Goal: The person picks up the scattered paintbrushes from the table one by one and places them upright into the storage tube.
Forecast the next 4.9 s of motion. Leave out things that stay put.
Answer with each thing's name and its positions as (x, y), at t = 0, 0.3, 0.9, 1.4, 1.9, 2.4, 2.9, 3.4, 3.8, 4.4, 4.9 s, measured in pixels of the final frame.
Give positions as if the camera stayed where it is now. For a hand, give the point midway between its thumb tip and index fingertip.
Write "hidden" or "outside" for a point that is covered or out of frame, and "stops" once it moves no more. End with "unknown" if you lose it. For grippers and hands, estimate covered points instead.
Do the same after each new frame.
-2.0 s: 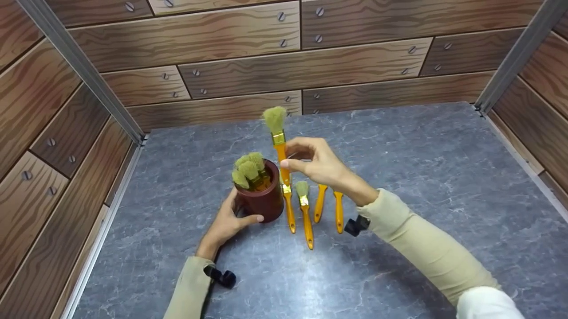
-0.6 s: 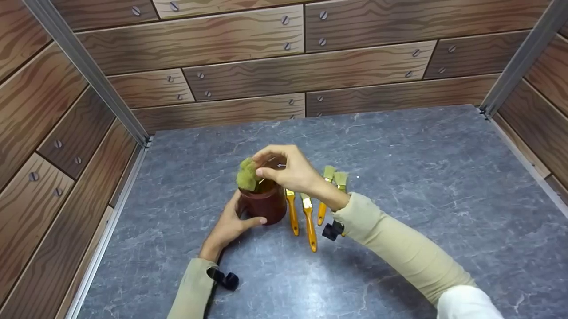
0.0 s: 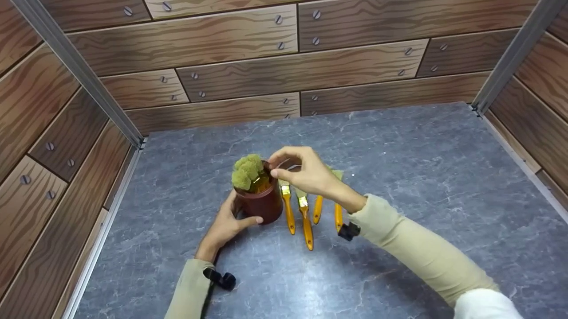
orange-handled paintbrush: (338, 207) (338, 207) (338, 207) (338, 207) (340, 200) (340, 199) (341, 198) (342, 188) (332, 179) (303, 166) (268, 155)
right hand: (278, 173) (296, 177) (330, 193) (343, 206) (343, 208) (344, 207) (346, 207) (347, 197) (337, 191) (310, 179) (278, 168)

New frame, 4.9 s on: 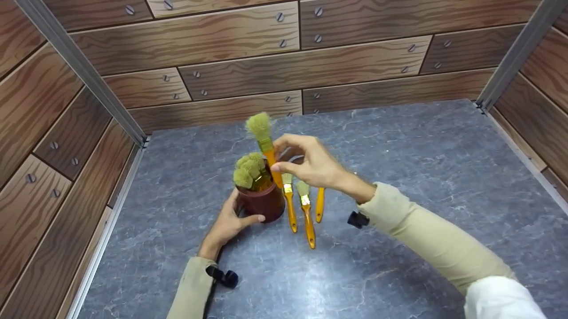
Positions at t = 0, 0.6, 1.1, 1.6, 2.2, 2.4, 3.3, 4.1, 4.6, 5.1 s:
orange-handled paintbrush: (269, 153) (251, 151) (256, 174) hidden hidden hidden hidden hidden hidden hidden
orange-handled paintbrush: (320, 194) (320, 194) (320, 194) (320, 194) (320, 194) (320, 194) (322, 193) (322, 190) (320, 175) (312, 158)
right hand: (279, 166) (262, 164) (264, 164) (278, 168) (301, 177) (308, 182) (324, 203) (330, 201) (328, 189) (320, 176)

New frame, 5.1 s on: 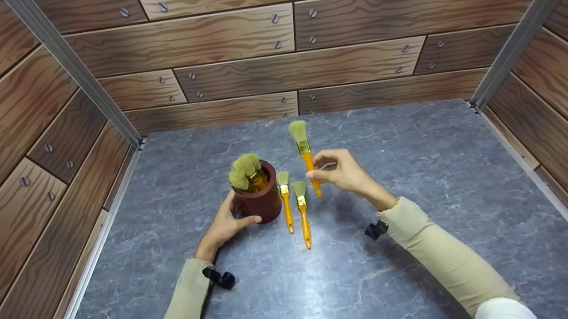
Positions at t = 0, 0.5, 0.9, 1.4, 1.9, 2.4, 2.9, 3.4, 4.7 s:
orange-handled paintbrush: (307, 159) (287, 147) (265, 145) (250, 150) (252, 177) hidden hidden hidden hidden
orange-handled paintbrush: (304, 214) (304, 214) (304, 214) (304, 214) (304, 214) (304, 214) (304, 214) (304, 215) (306, 203)
right hand: (316, 176) (295, 166) (273, 164) (261, 168) (264, 171) (286, 185) (302, 208) (311, 220) (315, 210)

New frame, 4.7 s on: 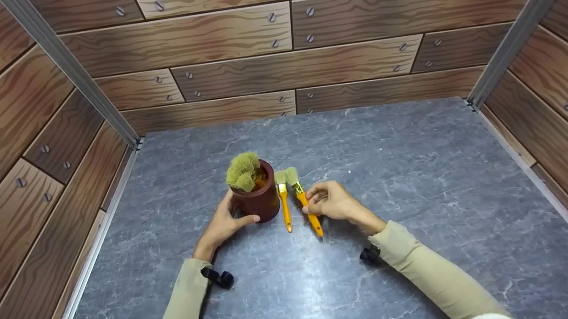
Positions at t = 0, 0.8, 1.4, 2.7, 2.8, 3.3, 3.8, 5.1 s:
orange-handled paintbrush: (304, 202) (295, 174) (275, 158) (253, 177) hidden hidden hidden hidden
right hand: (313, 209) (304, 186) (284, 172) (264, 164) (267, 164) (286, 174) (295, 203) (296, 208)

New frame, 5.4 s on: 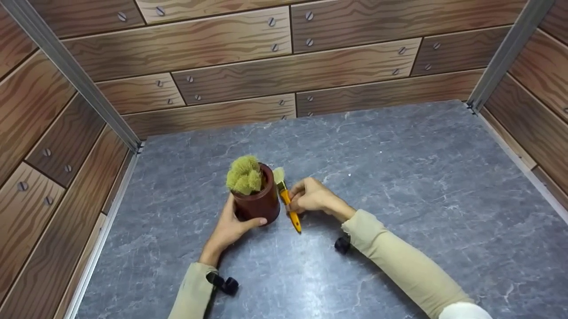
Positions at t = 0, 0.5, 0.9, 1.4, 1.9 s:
orange-handled paintbrush: (287, 199) (286, 180) (282, 162) (273, 151) (262, 141)
right hand: (297, 209) (296, 193) (291, 177) (280, 167) (270, 158)

